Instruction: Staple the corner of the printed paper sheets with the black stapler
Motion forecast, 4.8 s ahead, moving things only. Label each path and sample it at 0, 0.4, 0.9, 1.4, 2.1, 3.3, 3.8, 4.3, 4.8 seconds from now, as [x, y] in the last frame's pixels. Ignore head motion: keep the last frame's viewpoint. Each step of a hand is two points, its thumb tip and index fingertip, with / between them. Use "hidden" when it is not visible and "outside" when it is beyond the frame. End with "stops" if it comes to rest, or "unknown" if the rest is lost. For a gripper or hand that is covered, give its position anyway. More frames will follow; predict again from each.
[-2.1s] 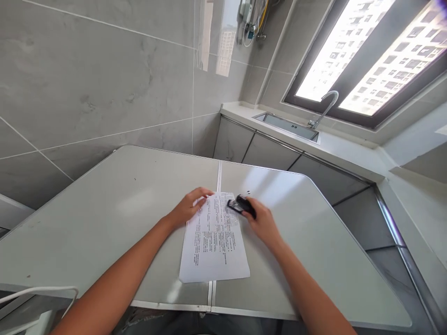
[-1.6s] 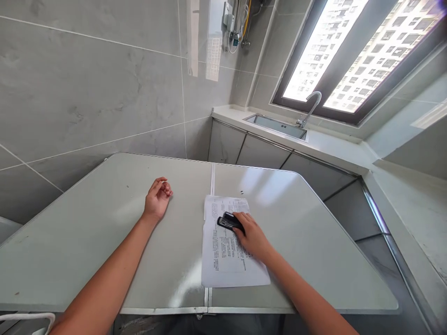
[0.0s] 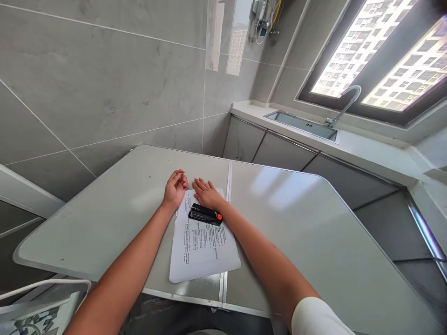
black stapler: [205, 215] [205, 215] [205, 215] [205, 215] [220, 219] [231, 207] [233, 202] [230, 204] [228, 204]
printed paper sheets: [204, 237] [201, 236] [202, 236] [190, 233] [212, 235] [224, 238] stops
left hand: [182, 174]/[183, 173] [184, 175]/[185, 176] [201, 192]/[203, 192] [187, 191]/[188, 190] [193, 188]/[195, 189] [199, 207]/[207, 207] [214, 212]/[216, 207] [214, 214]/[217, 208] [203, 181]/[222, 193]
right hand: [194, 195]/[191, 185] [216, 197]/[212, 191] [223, 205]/[224, 193] [216, 212]/[213, 206] [239, 220]/[231, 222] [230, 210]/[226, 199] [238, 212]/[241, 209] [233, 211]/[234, 197] [239, 214]/[230, 210]

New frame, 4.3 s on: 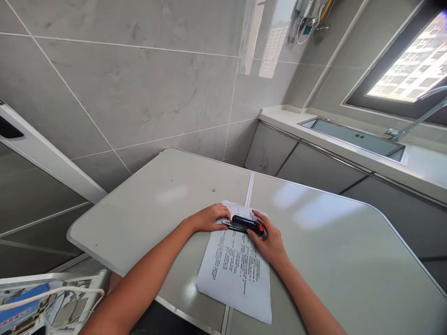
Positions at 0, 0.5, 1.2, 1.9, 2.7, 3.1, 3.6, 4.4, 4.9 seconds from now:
left hand: [228, 230]/[232, 223] [221, 192]/[239, 208] [229, 205]/[237, 211] [238, 225]/[241, 212] [217, 197]/[220, 195] [209, 196]/[218, 194] [219, 199]/[221, 199] [232, 229]/[236, 226] [234, 228]/[235, 227]
right hand: [249, 230]/[252, 214] [255, 236]/[245, 230] [252, 237]/[240, 232] [251, 232]/[251, 225] [286, 216]/[287, 221] [280, 218]/[283, 218] [281, 219]/[279, 220] [264, 228]/[257, 226] [249, 235]/[249, 224]

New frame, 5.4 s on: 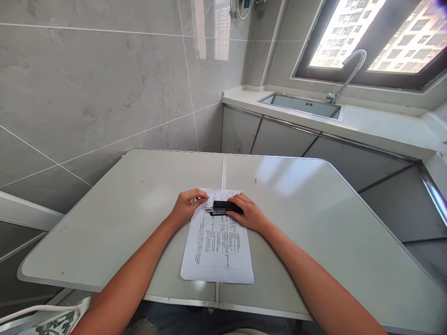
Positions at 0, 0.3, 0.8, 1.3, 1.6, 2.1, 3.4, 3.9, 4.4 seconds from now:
black stapler: [227, 207] [227, 208] [228, 208] [228, 208] [228, 207] [224, 216] [260, 208] [255, 212] [249, 213]
printed paper sheets: [218, 235] [218, 235] [218, 235] [218, 235] [218, 235] [218, 235] [221, 222] [219, 222] [218, 225]
left hand: [208, 199]/[210, 200] [209, 199]/[209, 200] [210, 202]/[212, 200] [213, 211]/[213, 209] [209, 213]/[212, 212] [214, 214]/[213, 213] [225, 230]/[233, 215] [220, 231]/[231, 219] [218, 231]/[235, 224]
right hand: [229, 212]/[226, 204] [228, 212]/[227, 204] [229, 212]/[227, 205] [229, 212]/[227, 205] [228, 212]/[227, 205] [227, 219]/[224, 213] [265, 211]/[260, 202] [254, 216]/[247, 207] [253, 215]/[240, 206]

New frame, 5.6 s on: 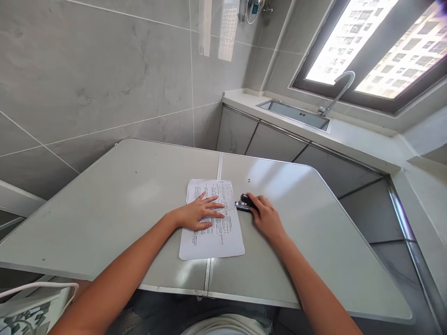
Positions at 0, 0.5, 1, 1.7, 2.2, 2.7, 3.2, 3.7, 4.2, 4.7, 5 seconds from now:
black stapler: [247, 204] [210, 209] [249, 219] [250, 223] [250, 223] [250, 223] [197, 216] [198, 213] [196, 213] [197, 211] [191, 185]
printed paper sheets: [211, 219] [207, 219] [243, 227] [242, 231] [219, 239] [190, 225] stops
left hand: [210, 225]/[224, 219] [194, 182]/[193, 193] [191, 180]/[190, 196] [204, 192]/[201, 201] [205, 198]/[204, 193] [185, 187]/[181, 181] [190, 192]/[194, 193] [191, 192]/[194, 193] [191, 192]/[193, 193] [190, 188]/[190, 187] [170, 169]/[180, 174]
right hand: [254, 207]/[247, 194] [217, 213]/[208, 198] [251, 221]/[245, 208] [236, 191]/[238, 181] [209, 196]/[210, 180] [186, 185]/[189, 175] [196, 224]/[197, 212] [209, 216]/[208, 213] [209, 216]/[207, 217] [192, 215]/[188, 206] [186, 196]/[175, 194]

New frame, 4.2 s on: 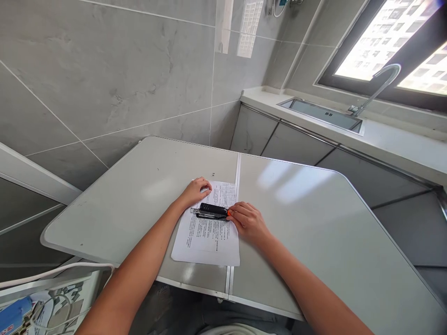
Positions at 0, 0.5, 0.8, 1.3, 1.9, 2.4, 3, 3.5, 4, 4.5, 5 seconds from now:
black stapler: [213, 212] [214, 210] [210, 184] [224, 209] [220, 215] [232, 211] [236, 209] stops
left hand: [210, 191]/[211, 192] [209, 187]/[209, 187] [192, 167]/[201, 173] [194, 170]/[195, 178] [222, 173]/[220, 175] [54, 222]/[76, 233] outside/[2, 310] unknown
right hand: [230, 217]/[228, 218] [212, 215]/[209, 206] [208, 196]/[198, 193] [221, 213]/[215, 206] [221, 219]/[216, 212] [221, 222]/[224, 210] stops

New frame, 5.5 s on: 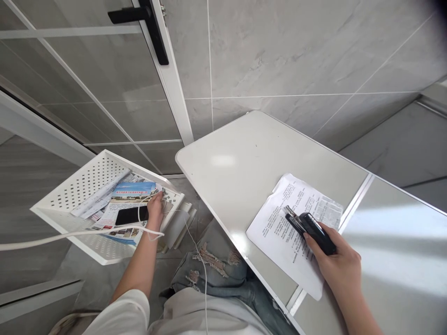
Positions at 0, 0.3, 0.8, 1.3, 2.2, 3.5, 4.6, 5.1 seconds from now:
black stapler: [312, 232] [311, 231] [307, 228] [315, 233] [318, 231] [347, 241] [347, 232] [345, 230]
right hand: [307, 234]/[314, 225] [307, 234]/[314, 225] [307, 232]/[310, 223] [319, 243]/[319, 240] [319, 239]/[314, 236] [347, 253]/[344, 248] [344, 234]/[345, 234] [341, 234]/[345, 235]

